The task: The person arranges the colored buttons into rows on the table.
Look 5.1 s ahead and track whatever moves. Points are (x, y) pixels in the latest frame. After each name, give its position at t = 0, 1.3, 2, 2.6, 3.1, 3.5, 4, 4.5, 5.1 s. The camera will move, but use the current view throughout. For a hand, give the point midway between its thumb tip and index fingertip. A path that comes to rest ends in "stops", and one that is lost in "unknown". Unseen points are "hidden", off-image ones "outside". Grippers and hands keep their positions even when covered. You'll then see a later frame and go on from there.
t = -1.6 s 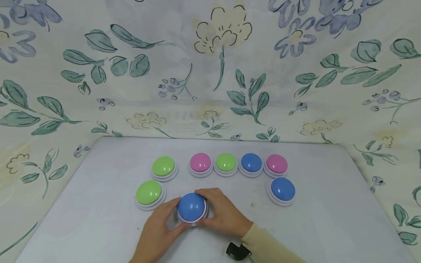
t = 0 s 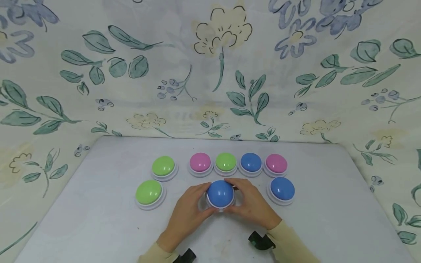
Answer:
blue round button: (220, 195) (241, 186) (246, 186) (250, 187) (254, 188) stops
left hand: (203, 195) (224, 185) (229, 185) (233, 186) (237, 187) (237, 187) (237, 187) (235, 185) (220, 184)
right hand: (213, 193) (232, 185) (238, 185) (241, 185) (245, 186) (245, 187) (244, 186) (245, 184) (237, 182)

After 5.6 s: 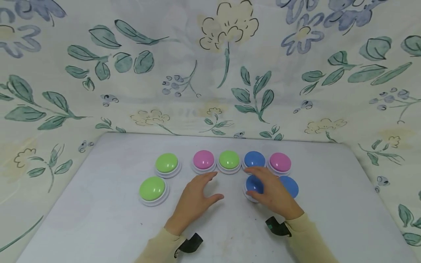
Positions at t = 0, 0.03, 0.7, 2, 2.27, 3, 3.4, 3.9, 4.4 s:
left hand: (209, 183) (208, 183) (189, 184) (145, 184) (143, 183) (143, 186) (142, 189) stops
right hand: (233, 181) (233, 181) (213, 180) (174, 182) (168, 182) (157, 186) (153, 189) stops

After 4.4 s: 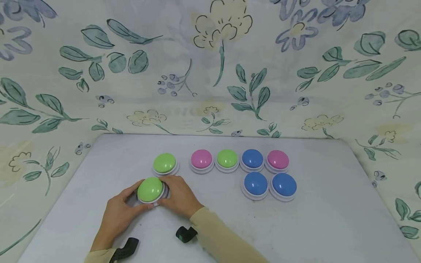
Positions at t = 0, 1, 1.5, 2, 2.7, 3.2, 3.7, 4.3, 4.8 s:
green round button: (151, 191) (155, 191) (159, 191) (164, 191) (173, 191) (182, 190) (190, 187) (199, 183) (204, 182)
left hand: (140, 191) (144, 191) (147, 191) (151, 191) (160, 192) (167, 191) (176, 188) (185, 183) (190, 182)
right hand: (149, 188) (154, 188) (157, 188) (162, 188) (171, 189) (179, 188) (188, 184) (195, 181) (200, 180)

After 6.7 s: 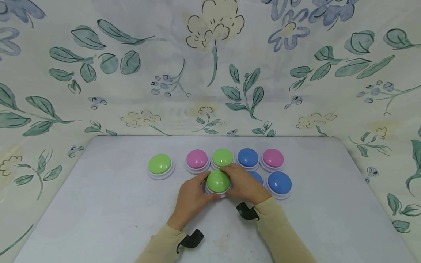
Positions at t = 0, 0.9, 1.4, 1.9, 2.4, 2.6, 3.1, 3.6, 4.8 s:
left hand: (204, 183) (208, 184) (209, 184) (209, 183) (197, 173) (192, 170) (181, 164) (169, 160) (146, 159)
right hand: (210, 180) (214, 181) (215, 181) (215, 181) (212, 177) (210, 174) (202, 171) (192, 168) (164, 164)

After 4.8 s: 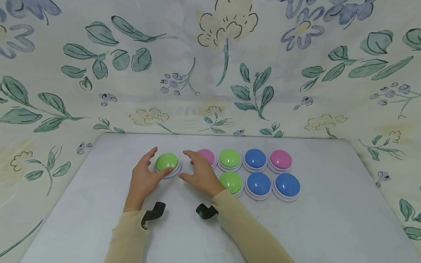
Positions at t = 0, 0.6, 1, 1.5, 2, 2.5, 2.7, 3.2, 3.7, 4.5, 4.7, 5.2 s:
green round button: (167, 164) (167, 163) (167, 163) (167, 163) (167, 163) (165, 161) (164, 160) (167, 158) (179, 159) (188, 166) (190, 168) (193, 173)
left hand: (154, 157) (153, 160) (154, 162) (154, 164) (154, 164) (152, 162) (152, 161) (154, 159) (165, 160) (175, 167) (176, 169) (179, 174)
right hand: (171, 162) (164, 163) (161, 161) (162, 161) (163, 161) (161, 160) (160, 158) (164, 157) (176, 157) (185, 165) (186, 167) (189, 172)

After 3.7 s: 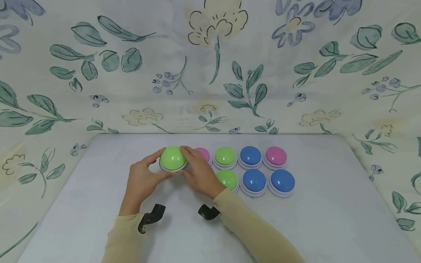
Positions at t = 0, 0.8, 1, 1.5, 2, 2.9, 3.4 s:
green round button: (173, 159) (182, 165) (185, 167) (188, 172) (189, 177) (190, 181) (193, 183)
left hand: (159, 161) (169, 167) (171, 169) (174, 174) (175, 177) (177, 181) (180, 183)
right hand: (170, 158) (180, 165) (181, 167) (184, 172) (185, 175) (186, 179) (188, 181)

